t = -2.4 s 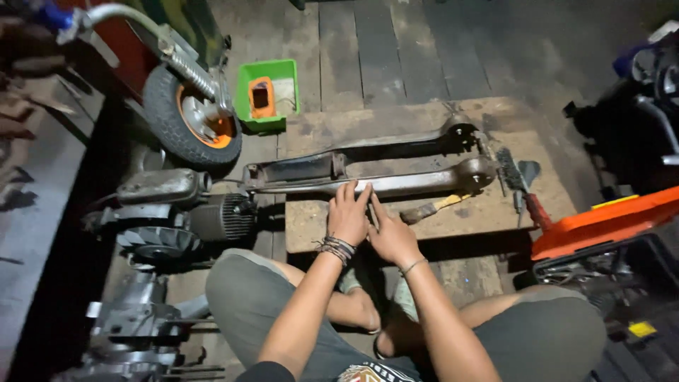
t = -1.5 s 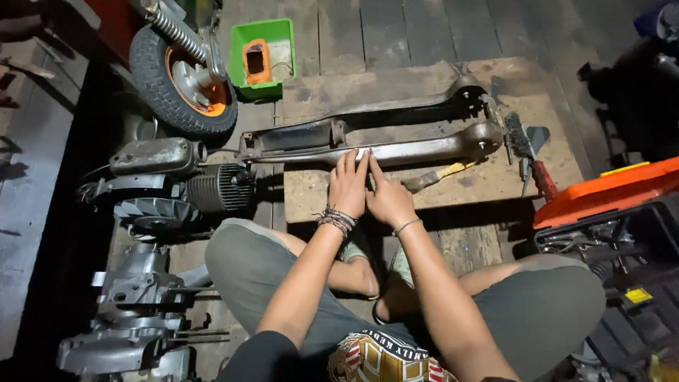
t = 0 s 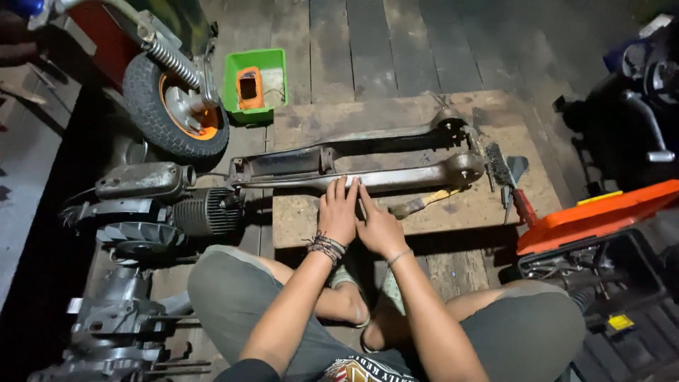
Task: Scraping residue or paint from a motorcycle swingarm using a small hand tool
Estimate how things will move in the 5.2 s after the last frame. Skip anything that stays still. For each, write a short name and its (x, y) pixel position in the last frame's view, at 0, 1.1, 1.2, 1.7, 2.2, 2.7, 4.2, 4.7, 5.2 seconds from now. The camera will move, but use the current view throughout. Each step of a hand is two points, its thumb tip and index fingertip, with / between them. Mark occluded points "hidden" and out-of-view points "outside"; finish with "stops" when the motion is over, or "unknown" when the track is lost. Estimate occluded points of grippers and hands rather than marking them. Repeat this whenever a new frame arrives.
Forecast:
left hand: (354, 219)/(354, 180) (355, 215)/(356, 180) (353, 211)/(357, 179) (354, 216)/(355, 181) (356, 218)/(359, 179) (355, 218)/(359, 179) (351, 201)/(359, 176) (372, 212)/(376, 183) (402, 210)/(400, 189)
right hand: (358, 222)/(360, 186) (361, 223)/(364, 187) (362, 228)/(364, 191) (363, 224)/(366, 188) (362, 220)/(365, 186) (360, 222)/(364, 189) (380, 226)/(390, 189) (407, 218)/(414, 185) (414, 218)/(429, 184)

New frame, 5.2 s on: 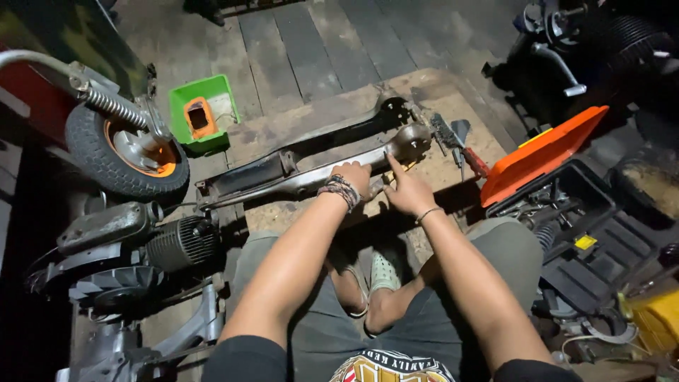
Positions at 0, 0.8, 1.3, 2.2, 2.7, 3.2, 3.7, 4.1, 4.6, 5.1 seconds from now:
left hand: (371, 190)/(365, 171) (369, 172)/(366, 163) (360, 187)/(363, 167) (307, 202)/(305, 182) (314, 203)/(310, 184) (309, 213)/(305, 181) (315, 208)/(308, 179) (325, 203)/(317, 172) (326, 206)/(320, 173) (324, 199)/(321, 173)
right hand: (382, 189)/(387, 156) (384, 185)/(389, 154) (375, 193)/(376, 164) (325, 214)/(323, 180) (315, 212)/(315, 180) (315, 218)/(316, 185) (329, 214)/(330, 183) (327, 205)/(327, 175) (326, 208)/(326, 179) (322, 214)/(321, 180)

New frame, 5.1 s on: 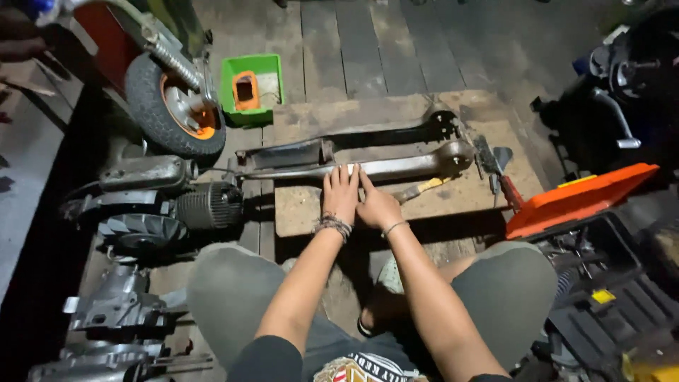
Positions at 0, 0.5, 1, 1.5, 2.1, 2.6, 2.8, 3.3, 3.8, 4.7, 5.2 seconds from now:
left hand: (353, 192)/(356, 166) (352, 197)/(357, 165) (350, 187)/(358, 164) (352, 179)/(352, 158) (355, 179)/(353, 160) (355, 166)/(348, 161) (354, 167)/(349, 160) (351, 166)/(346, 162) (351, 161)/(344, 158) (351, 162)/(345, 157) (347, 168)/(344, 161)
right hand: (354, 205)/(359, 172) (358, 209)/(361, 175) (357, 206)/(362, 173) (362, 203)/(364, 168) (358, 206)/(364, 172) (352, 202)/(359, 171) (356, 199)/(363, 170) (352, 198)/(360, 169) (360, 194)/(360, 171) (356, 189)/(357, 170) (355, 191)/(358, 169)

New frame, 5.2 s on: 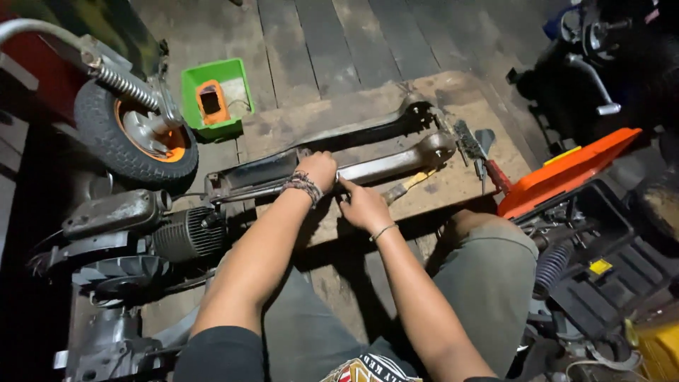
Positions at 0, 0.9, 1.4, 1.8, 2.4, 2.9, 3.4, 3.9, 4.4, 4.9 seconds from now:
metal motorcycle swingarm: (331, 156) (331, 156) (331, 156) (331, 156) (331, 156) (332, 162) (342, 163) (339, 154) (344, 151) (342, 156)
left hand: (330, 176)/(326, 169) (333, 195)/(334, 176) (330, 196)/(334, 174) (331, 197)/(333, 176) (326, 182)/(324, 170) (325, 174)/(325, 167) (337, 180)/(331, 164) (352, 174)/(342, 166) (353, 170)/(344, 159) (382, 170)/(371, 163)
right hand: (341, 205)/(341, 181) (344, 207)/(342, 185) (344, 205)/(342, 183) (345, 206)/(342, 185) (344, 203)/(342, 180) (355, 191)/(354, 174) (382, 163)/(387, 154) (393, 182)/(390, 180) (394, 177)/(383, 176) (426, 179)/(429, 176)

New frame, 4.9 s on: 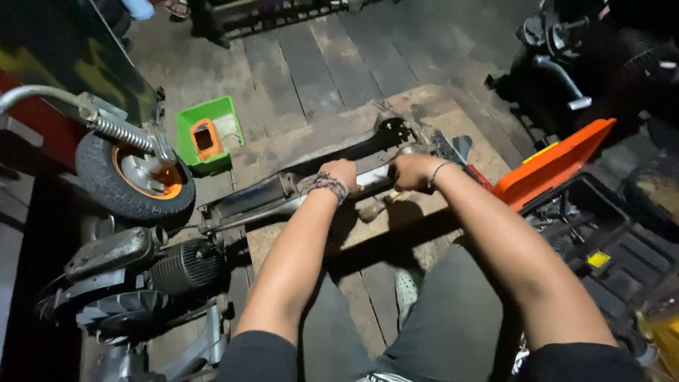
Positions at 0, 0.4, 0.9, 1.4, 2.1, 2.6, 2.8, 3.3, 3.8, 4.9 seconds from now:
left hand: (360, 186)/(349, 180) (380, 190)/(375, 171) (378, 187)/(373, 173) (366, 195)/(365, 178) (372, 194)/(379, 174) (371, 196)/(368, 180) (370, 197)/(367, 181) (370, 195)/(365, 179) (349, 193)/(343, 181) (305, 222)/(305, 203)
right hand: (398, 189)/(403, 187) (409, 193)/(410, 176) (402, 192)/(402, 172) (401, 201)/(394, 181) (399, 195)/(391, 177) (394, 198)/(400, 192) (392, 202)/(400, 197) (391, 202)/(398, 198) (379, 205)/(369, 184) (322, 226)/(316, 201)

